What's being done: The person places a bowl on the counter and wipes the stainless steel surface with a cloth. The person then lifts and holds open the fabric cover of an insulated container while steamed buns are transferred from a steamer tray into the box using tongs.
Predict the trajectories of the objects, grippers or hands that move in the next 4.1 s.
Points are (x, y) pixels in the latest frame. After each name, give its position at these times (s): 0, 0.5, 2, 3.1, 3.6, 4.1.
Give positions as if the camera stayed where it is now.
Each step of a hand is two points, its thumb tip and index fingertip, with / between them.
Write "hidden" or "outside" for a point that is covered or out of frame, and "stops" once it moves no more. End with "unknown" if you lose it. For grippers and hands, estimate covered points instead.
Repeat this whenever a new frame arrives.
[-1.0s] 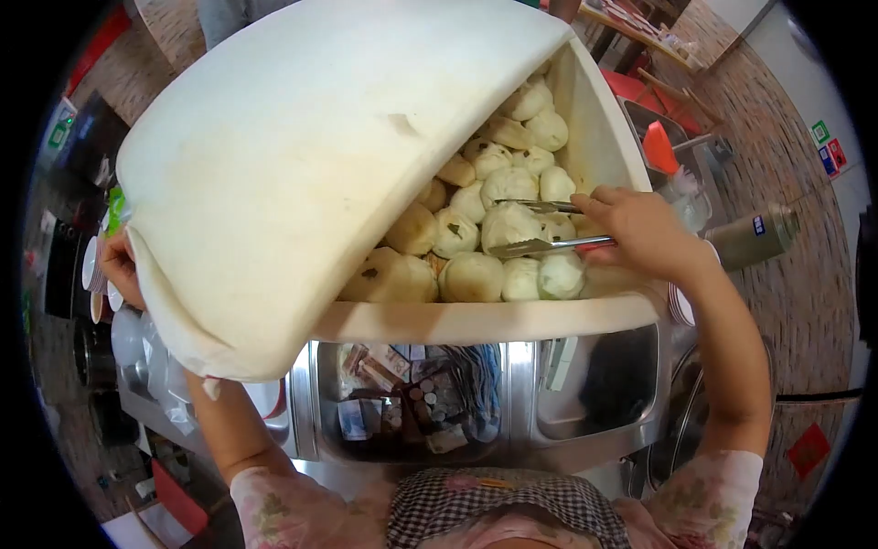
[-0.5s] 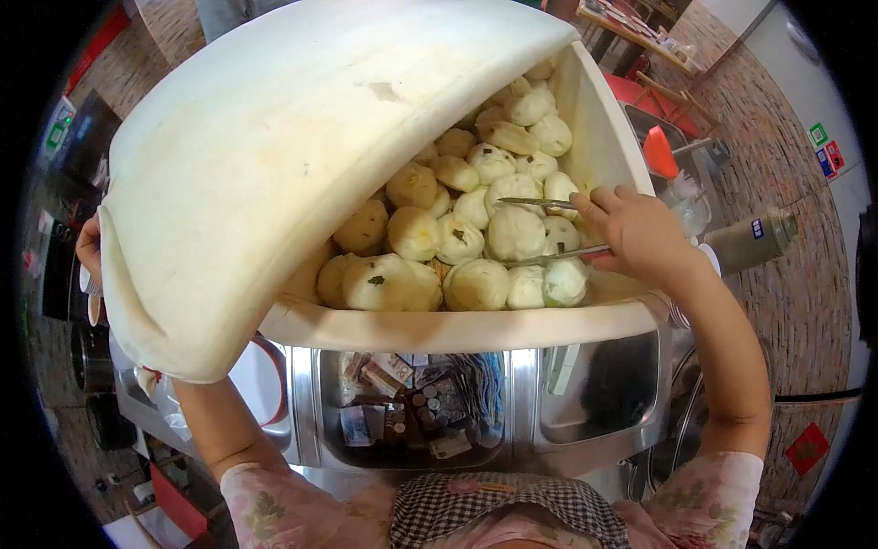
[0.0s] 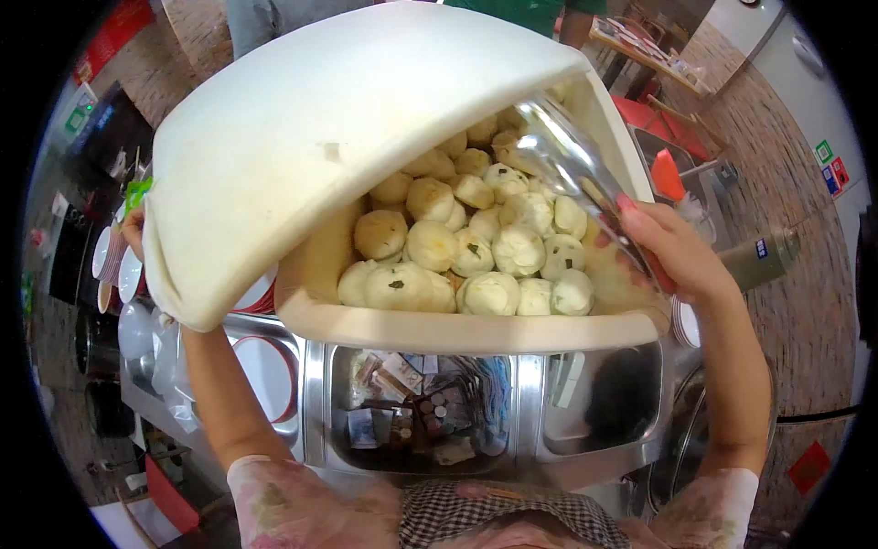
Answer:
white fabric-covered lid: (322, 130) (246, 141) (261, 167) stops
metal tongs with red grips: (587, 185) (413, 118) (577, 129) (460, 274) (466, 174) (497, 177)
insulated foam box of buns: (473, 226) (473, 226) (461, 202) (436, 203) (427, 200) (436, 205)
left hand: (156, 206)/(154, 204) (135, 250)/(133, 252) (309, 319)/(318, 296) stops
right hand: (620, 211)/(607, 223) (414, 112)/(417, 145) (588, 163)/(603, 143) (516, 308)/(483, 251) (508, 214)/(496, 170) (542, 217)/(532, 167)

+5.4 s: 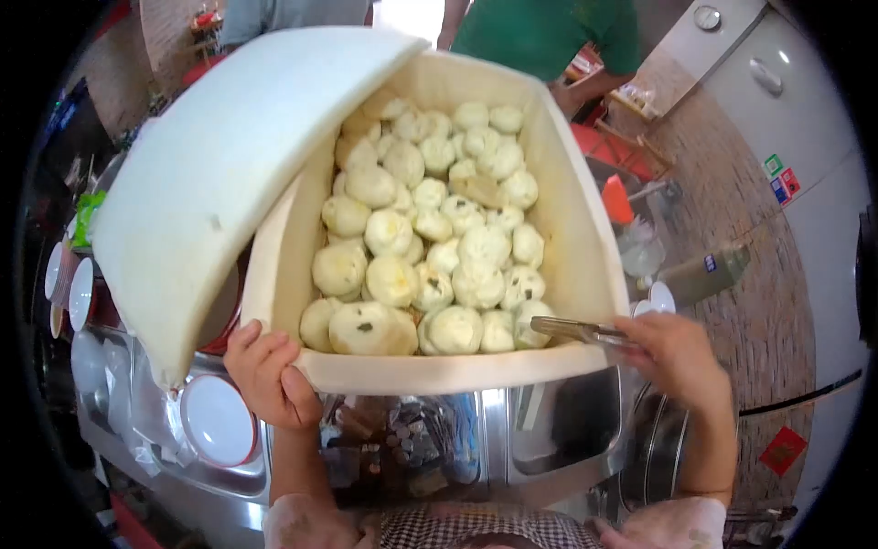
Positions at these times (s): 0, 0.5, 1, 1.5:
white fabric-covered lid: (226, 165) (226, 165) (206, 148) (294, 168)
metal tongs with red grips: (587, 332) (622, 340) (627, 361) (632, 402)
insulated foam box of buns: (432, 226) (451, 235) stops
left hand: (283, 367)/(288, 347) (183, 388)/(137, 373) (191, 305)/(186, 256) (418, 380)/(447, 348)
right hand: (637, 354)/(631, 317) (630, 385)/(642, 352) (631, 402)/(644, 374) (625, 437)/(644, 411)

